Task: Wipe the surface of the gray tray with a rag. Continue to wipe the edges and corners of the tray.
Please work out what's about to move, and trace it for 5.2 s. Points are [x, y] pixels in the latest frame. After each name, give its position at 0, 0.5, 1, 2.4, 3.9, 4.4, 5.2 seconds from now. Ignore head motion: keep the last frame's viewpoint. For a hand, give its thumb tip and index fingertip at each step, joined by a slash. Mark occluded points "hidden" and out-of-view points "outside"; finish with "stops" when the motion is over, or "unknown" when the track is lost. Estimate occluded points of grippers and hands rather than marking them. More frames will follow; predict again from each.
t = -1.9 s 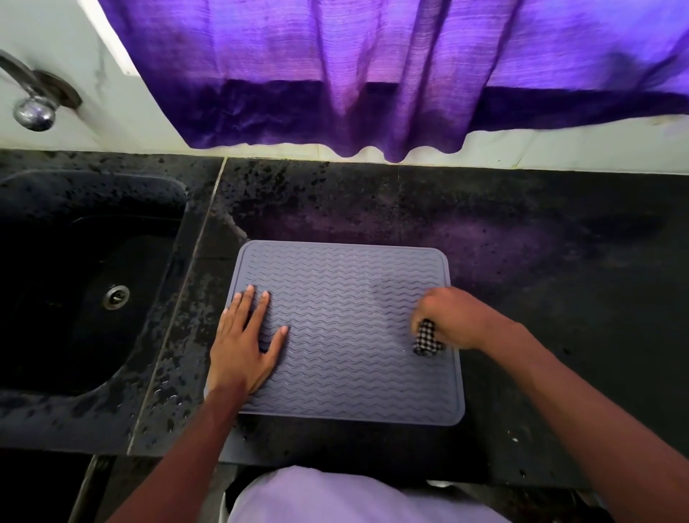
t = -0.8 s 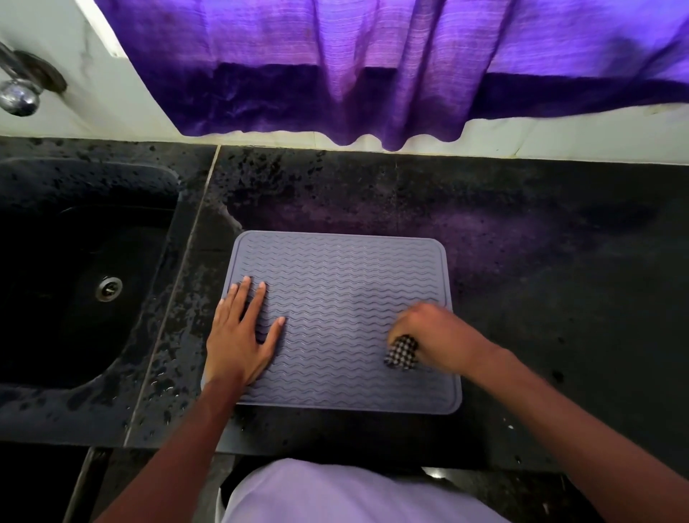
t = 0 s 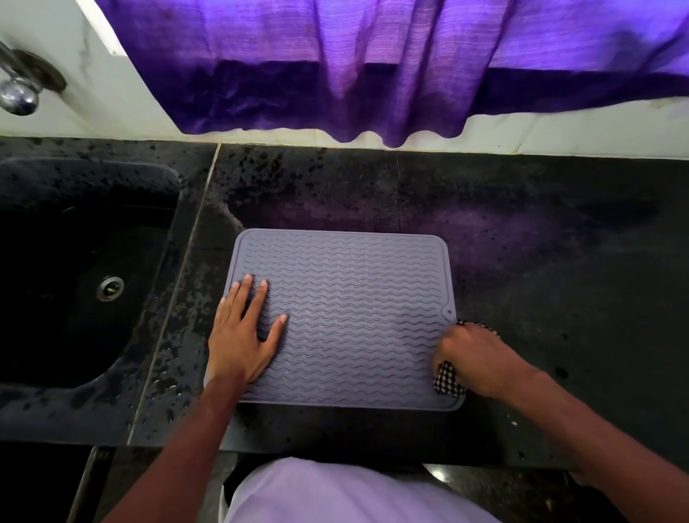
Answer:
black and white checkered rag: [452, 372] [389, 395] [459, 379] [386, 253] [399, 253] [414, 245] [375, 254]
left hand: [281, 316]/[259, 282] [280, 317]/[260, 282] [281, 316]/[262, 284] [278, 293]/[259, 276] [279, 293]/[262, 263] stops
right hand: [448, 365]/[425, 367] [398, 400]/[366, 391] [470, 374]/[438, 381] [389, 253]/[372, 247] [407, 252]/[387, 253] [420, 245]/[405, 246] [378, 256]/[359, 251]

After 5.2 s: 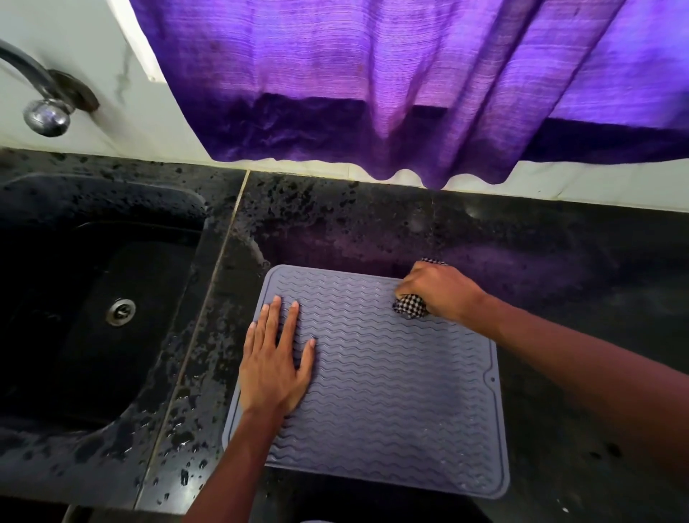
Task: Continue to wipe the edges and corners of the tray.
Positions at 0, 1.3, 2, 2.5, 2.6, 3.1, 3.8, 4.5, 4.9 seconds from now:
black and white checkered rag: [412, 303] [326, 286] [439, 304] [493, 312] [469, 305] [282, 296] [345, 304] [465, 327] [473, 326]
left hand: [308, 341]/[290, 304] [293, 315]/[277, 292] [293, 317]/[276, 293] [294, 317]/[280, 294] [286, 317]/[276, 298] [275, 341]/[276, 319] [281, 329]/[269, 286] [274, 340]/[271, 306] [274, 335]/[272, 310]
right hand: [415, 305]/[395, 298] [337, 288]/[311, 283] [450, 311]/[420, 295] [495, 312]/[472, 303] [472, 307]/[456, 299] [297, 292]/[274, 293] [346, 310]/[330, 303] [464, 333]/[443, 319] [479, 327]/[457, 319]

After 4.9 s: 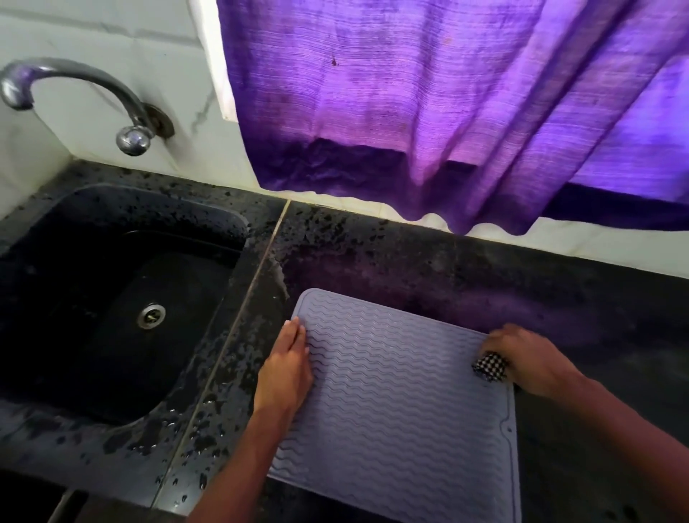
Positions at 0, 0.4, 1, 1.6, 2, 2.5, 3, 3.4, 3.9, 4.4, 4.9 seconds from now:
black and white checkered rag: [491, 366] [324, 330] [321, 337] [411, 366] [472, 384] [520, 398] [332, 360] [291, 367] [256, 450] [260, 478] [321, 511]
left hand: [299, 353]/[299, 330] [282, 365]/[295, 329] [285, 365]/[275, 313] [309, 362]/[291, 317] [311, 359]/[285, 312] [301, 358]/[283, 320] [335, 308]/[338, 277] [330, 322]/[340, 290] [323, 348]/[342, 300] [329, 365]/[332, 335] [326, 367]/[328, 333]
right hand: [497, 368]/[476, 358] [342, 331]/[319, 326] [331, 349]/[311, 338] [418, 383]/[394, 361] [479, 400]/[452, 377] [548, 404]/[504, 387] [346, 367]/[328, 354] [298, 380]/[290, 355] [263, 477]/[252, 431] [272, 488]/[250, 460] [330, 519]/[305, 502]

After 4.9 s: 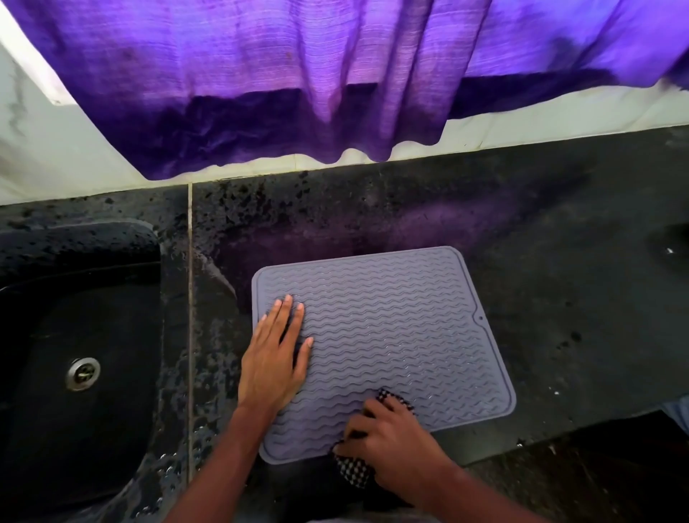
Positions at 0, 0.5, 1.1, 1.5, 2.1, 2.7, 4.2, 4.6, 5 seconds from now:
black and white checkered rag: [357, 462] [348, 468] [470, 432] [405, 432] [491, 400] [470, 345] [486, 330] [467, 301] [490, 366]
left hand: [306, 338]/[295, 305] [320, 352]/[302, 323] [320, 353]/[303, 322] [318, 355]/[302, 323] [319, 354]/[303, 323] [322, 354]/[302, 322] [437, 271]/[434, 246] stops
right hand: [368, 464]/[340, 462] [361, 481]/[335, 471] [482, 458]/[450, 426] [418, 458]/[395, 426] [505, 441]/[475, 396] [491, 378]/[470, 337] [503, 333]/[473, 323] [483, 309]/[464, 292] [528, 403]/[492, 361]

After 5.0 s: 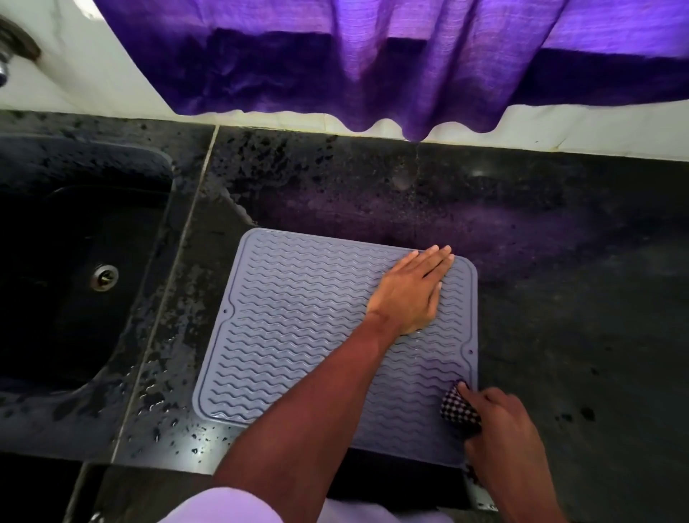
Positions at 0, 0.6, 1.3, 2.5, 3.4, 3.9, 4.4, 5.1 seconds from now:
black and white checkered rag: [459, 408] [439, 260] [421, 255] [346, 254] [305, 249] [284, 235] [310, 263] [335, 271]
left hand: [438, 283]/[448, 254] [301, 313]/[293, 281] [300, 316]/[291, 283] [293, 328]/[283, 286] [295, 328]/[285, 286] [287, 328]/[274, 287] [266, 340]/[248, 299] [266, 341]/[249, 300]
right hand: [485, 466]/[463, 403] [459, 287]/[439, 253] [440, 276]/[421, 247] [352, 267]/[341, 243] [322, 266]/[303, 237] [286, 247]/[277, 230] [303, 274]/[303, 253] [342, 281]/[331, 256]

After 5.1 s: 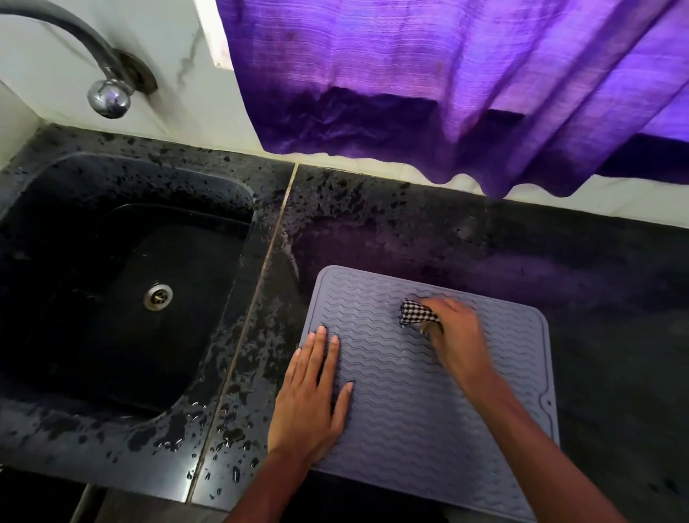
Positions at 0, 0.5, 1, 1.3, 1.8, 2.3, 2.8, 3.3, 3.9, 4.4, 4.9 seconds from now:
black and white checkered rag: [418, 316] [350, 301] [392, 308] [469, 324] [415, 310] [470, 335] [439, 318] [478, 343] [438, 324] [370, 319] [380, 303]
right hand: [424, 327]/[416, 301] [353, 313]/[348, 289] [406, 325]/[389, 294] [481, 340]/[465, 315] [427, 329]/[413, 303] [488, 360]/[474, 324] [450, 336]/[438, 309] [497, 374]/[483, 337] [443, 339]/[434, 313] [382, 335]/[367, 307] [381, 317]/[374, 292]

